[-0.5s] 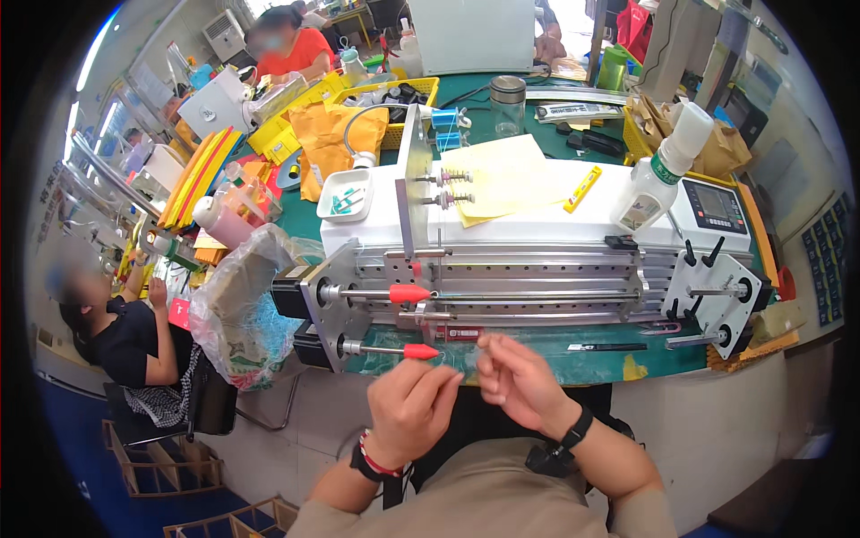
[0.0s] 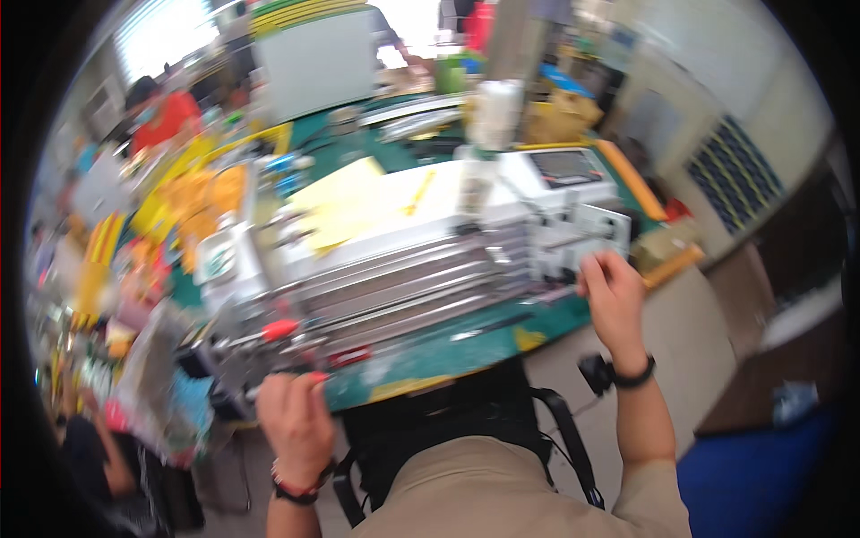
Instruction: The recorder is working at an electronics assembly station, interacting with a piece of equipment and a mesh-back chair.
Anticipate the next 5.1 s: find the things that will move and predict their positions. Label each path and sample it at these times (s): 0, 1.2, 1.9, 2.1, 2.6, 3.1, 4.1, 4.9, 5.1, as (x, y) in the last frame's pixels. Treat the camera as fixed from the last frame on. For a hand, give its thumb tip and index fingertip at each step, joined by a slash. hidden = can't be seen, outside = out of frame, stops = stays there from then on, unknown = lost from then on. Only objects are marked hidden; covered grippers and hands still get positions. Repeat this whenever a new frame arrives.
thin wire strand: hidden hidden hidden hidden hidden hidden (682, 271) (568, 398) (545, 379)
left hand: (315, 387)/(315, 387) (348, 405)/(326, 388) (339, 330)/(319, 317) (312, 380)/(298, 385) (598, 384)/(616, 348) (602, 349)/(631, 305) (607, 352)/(631, 310) (561, 403)/(563, 390) (539, 384)/(537, 377)
right hand: (586, 256)/(583, 275) (556, 252)/(547, 257) (537, 269)/(533, 276) (451, 387)/(460, 396) (667, 333)/(670, 335) (686, 266)/(686, 272) (679, 276)/(681, 277) (565, 406)/(571, 400) (546, 387)/(549, 385)

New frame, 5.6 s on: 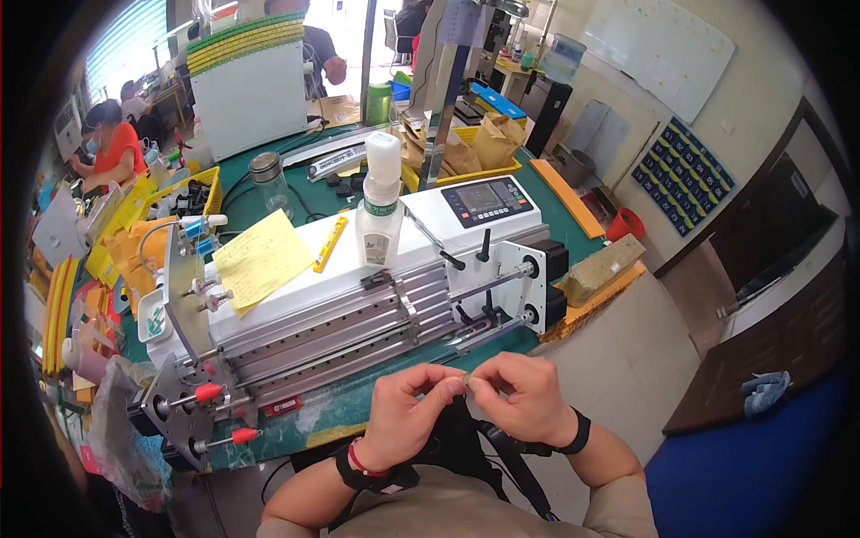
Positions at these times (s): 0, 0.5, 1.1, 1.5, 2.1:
thin wire strand: (465, 382) (498, 301) (402, 373) (345, 378) (227, 374)
left hand: (459, 385)/(461, 379) (477, 365)/(480, 332) (301, 461)/(312, 484) (267, 431)/(276, 431) (225, 390)/(208, 377)
right hand: (473, 380)/(477, 381) (509, 273)/(510, 288) (482, 311)/(480, 323) (450, 310)/(446, 326) (241, 370)/(238, 349)

